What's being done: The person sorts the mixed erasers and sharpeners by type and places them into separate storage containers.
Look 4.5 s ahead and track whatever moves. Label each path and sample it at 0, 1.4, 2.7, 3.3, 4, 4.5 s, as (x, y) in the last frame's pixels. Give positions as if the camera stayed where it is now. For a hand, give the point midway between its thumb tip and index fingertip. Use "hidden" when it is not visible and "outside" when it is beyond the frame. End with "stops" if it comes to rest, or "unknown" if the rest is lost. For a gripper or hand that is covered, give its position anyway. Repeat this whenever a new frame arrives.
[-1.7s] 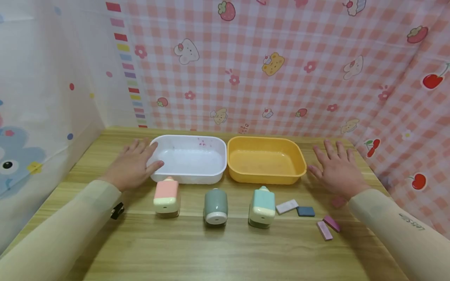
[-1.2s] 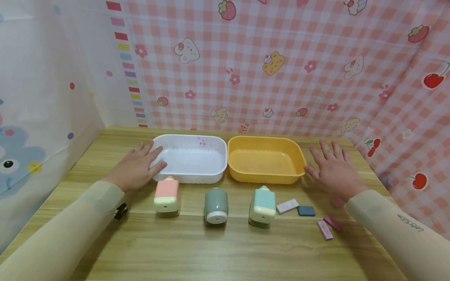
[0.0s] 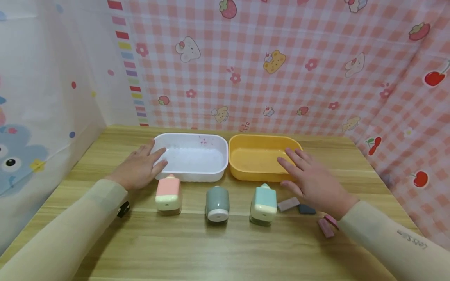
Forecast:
mint and cream pencil sharpener: (264, 204) (262, 204) (265, 189) (254, 166) (226, 152) (204, 146)
right hand: (277, 170) (256, 204) (257, 194) (246, 174) (220, 162) (199, 155)

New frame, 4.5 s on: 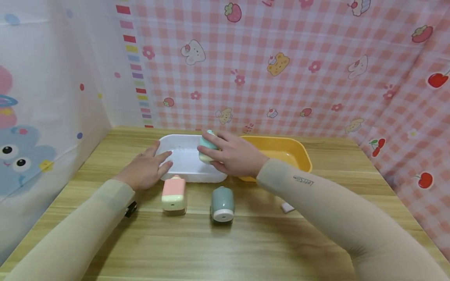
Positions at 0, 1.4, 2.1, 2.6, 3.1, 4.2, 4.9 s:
mint and cream pencil sharpener: (209, 147) (180, 154) (183, 158) stops
right hand: (204, 156) (175, 156) (180, 157) (181, 158) (176, 158) (194, 161) (215, 187)

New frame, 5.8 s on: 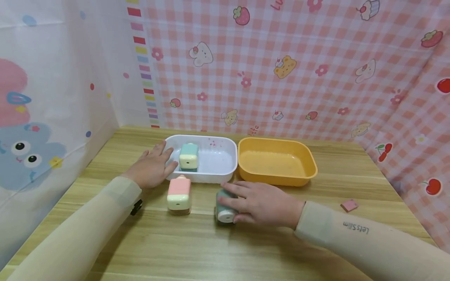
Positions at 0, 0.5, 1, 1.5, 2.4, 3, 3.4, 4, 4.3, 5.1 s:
gray-green rounded pencil sharpener: (226, 206) (226, 206) (226, 206) (225, 206) (226, 206) (225, 205) (225, 202) (225, 194) (225, 187) (220, 166)
right hand: (225, 206) (224, 209) (223, 209) (223, 209) (222, 210) (222, 212) (222, 210) (223, 203) (221, 196) (217, 177)

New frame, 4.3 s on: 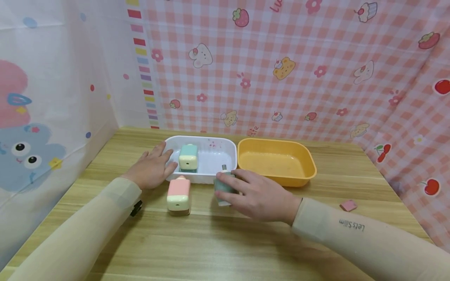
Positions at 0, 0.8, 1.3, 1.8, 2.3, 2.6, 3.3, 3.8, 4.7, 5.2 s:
gray-green rounded pencil sharpener: (224, 187) (219, 167) (214, 157) (210, 152) (209, 149) (209, 150) (206, 155) stops
right hand: (221, 196) (217, 178) (210, 169) (207, 161) (204, 156) stops

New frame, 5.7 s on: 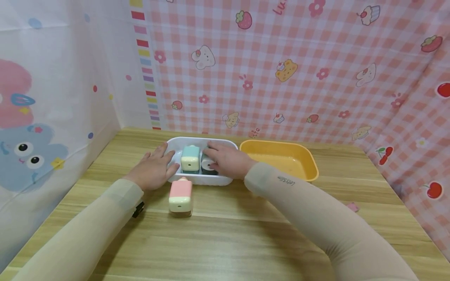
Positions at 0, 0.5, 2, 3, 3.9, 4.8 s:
right hand: (205, 159) (205, 159) (185, 192) (180, 199) stops

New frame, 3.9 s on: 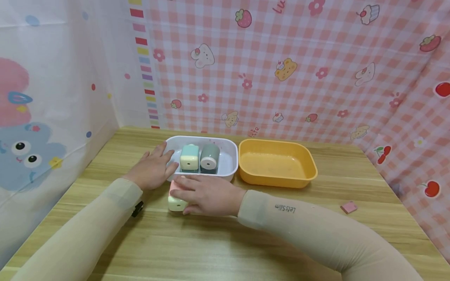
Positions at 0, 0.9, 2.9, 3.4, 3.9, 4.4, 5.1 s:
pink and cream pencil sharpener: (179, 196) (179, 196) (180, 196) (182, 196) (186, 187) (195, 173) (213, 154)
right hand: (178, 200) (178, 200) (180, 203) (184, 203) (188, 195) (196, 183) (212, 162)

